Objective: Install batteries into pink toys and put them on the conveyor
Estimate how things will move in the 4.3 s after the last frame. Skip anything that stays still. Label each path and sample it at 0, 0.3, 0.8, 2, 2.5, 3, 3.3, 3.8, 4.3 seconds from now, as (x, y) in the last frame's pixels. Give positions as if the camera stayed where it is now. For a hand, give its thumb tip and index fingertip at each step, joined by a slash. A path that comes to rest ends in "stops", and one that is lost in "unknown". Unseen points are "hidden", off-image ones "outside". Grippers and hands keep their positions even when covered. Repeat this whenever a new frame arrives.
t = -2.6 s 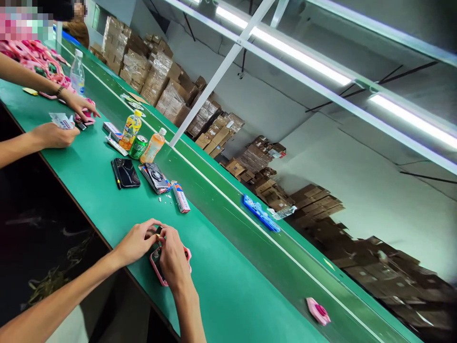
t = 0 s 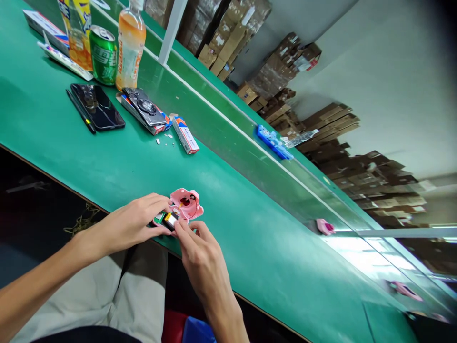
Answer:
pink toy camera: (180, 210) (182, 211) (182, 212) (197, 236) (203, 258) (187, 223) (186, 208) (185, 200) (189, 196)
small silver battery: (170, 220) (171, 218) (176, 222) (175, 233) hidden hidden hidden hidden hidden
left hand: (169, 224)/(173, 214) (168, 227)/(173, 218) (166, 230)/(174, 220) (155, 201)/(166, 156) (182, 211)/(185, 192) (167, 220)/(170, 166) (189, 228)/(177, 162) (149, 170)/(162, 143) (163, 176)/(165, 162)
right hand: (179, 234)/(171, 224) (178, 236)/(169, 220) (178, 186)/(195, 199) (197, 204)/(205, 198) (210, 221)/(187, 214) (205, 180)/(220, 206) (196, 157)/(221, 204) (185, 182)/(187, 177) (191, 218)/(187, 187)

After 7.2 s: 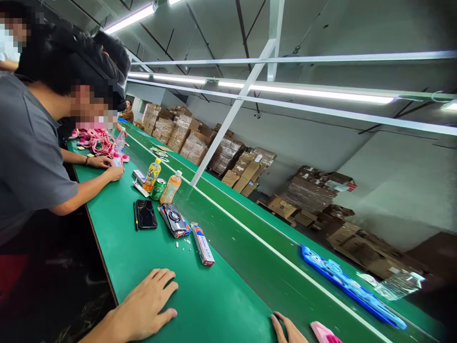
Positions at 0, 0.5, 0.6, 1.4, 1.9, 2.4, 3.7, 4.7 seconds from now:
left hand: (174, 311)/(180, 290) (179, 310)/(181, 287) (178, 300)/(180, 286) (179, 311)/(182, 285) (177, 312)/(181, 287) (174, 290)/(177, 285) (178, 313)/(179, 290) (179, 314)/(179, 290)

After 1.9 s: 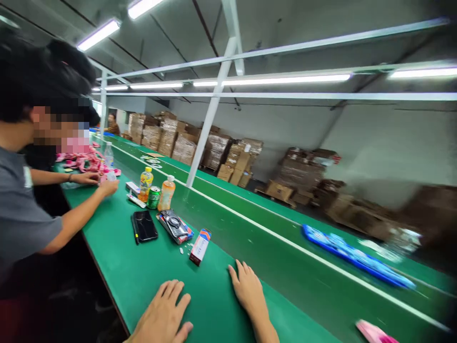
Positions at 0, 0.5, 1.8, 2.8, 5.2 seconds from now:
red, white and blue glue box: (200, 247) (200, 247) (212, 246) (209, 247) hidden
left hand: (191, 325)/(191, 296) (185, 301)/(187, 295) (192, 326)/(189, 301) (193, 327)/(189, 301) unknown
right hand: (229, 267)/(232, 262) (232, 266)/(232, 262) (208, 259)/(211, 257) (212, 261)/(212, 250) unknown

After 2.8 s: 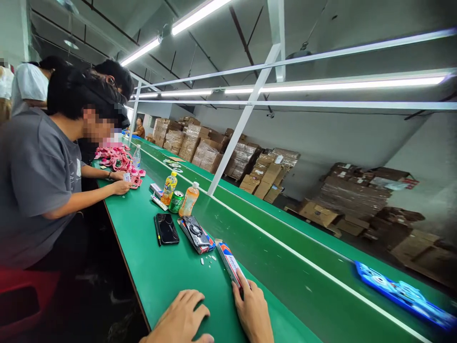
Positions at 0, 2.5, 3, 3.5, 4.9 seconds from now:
pink toy camera: hidden hidden (125, 181) (125, 181) outside

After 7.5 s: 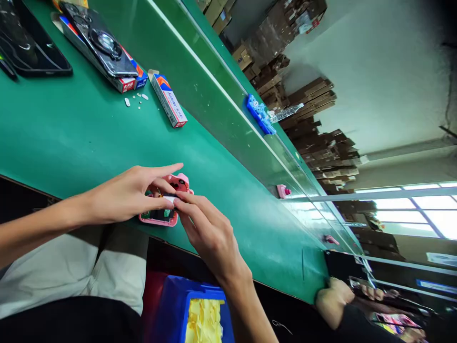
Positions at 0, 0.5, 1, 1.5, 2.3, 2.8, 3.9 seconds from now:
pink toy camera: (164, 205) (168, 198) (169, 195) (170, 193) (169, 197) (187, 170) (220, 179)
small silver battery: (169, 201) (169, 193) (161, 205) (166, 199) (165, 211) (171, 182) hidden
left hand: (178, 198)/(187, 162) (170, 194)/(183, 172) (153, 194)/(158, 202) (153, 210)/(162, 202) (152, 214)/(163, 208) (148, 160)/(166, 130) (205, 170)/(195, 144)
right hand: (180, 210)/(172, 201) (175, 204)/(169, 196) (168, 218)/(160, 208) (167, 218)/(158, 205) (155, 168)/(185, 177) (226, 169)/(207, 144) (230, 199)/(216, 180)

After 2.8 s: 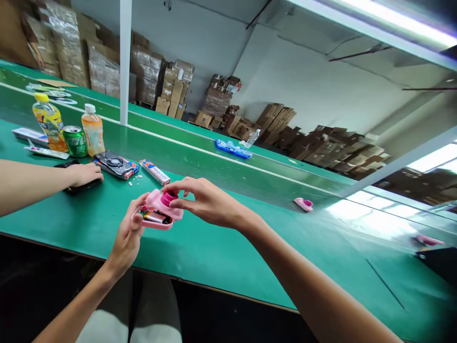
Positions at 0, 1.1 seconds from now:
pink toy camera: (160, 210) (178, 208)
left hand: (142, 210)/(151, 195) (166, 207)/(166, 197)
right hand: (169, 203)/(160, 197) (187, 217)/(181, 211)

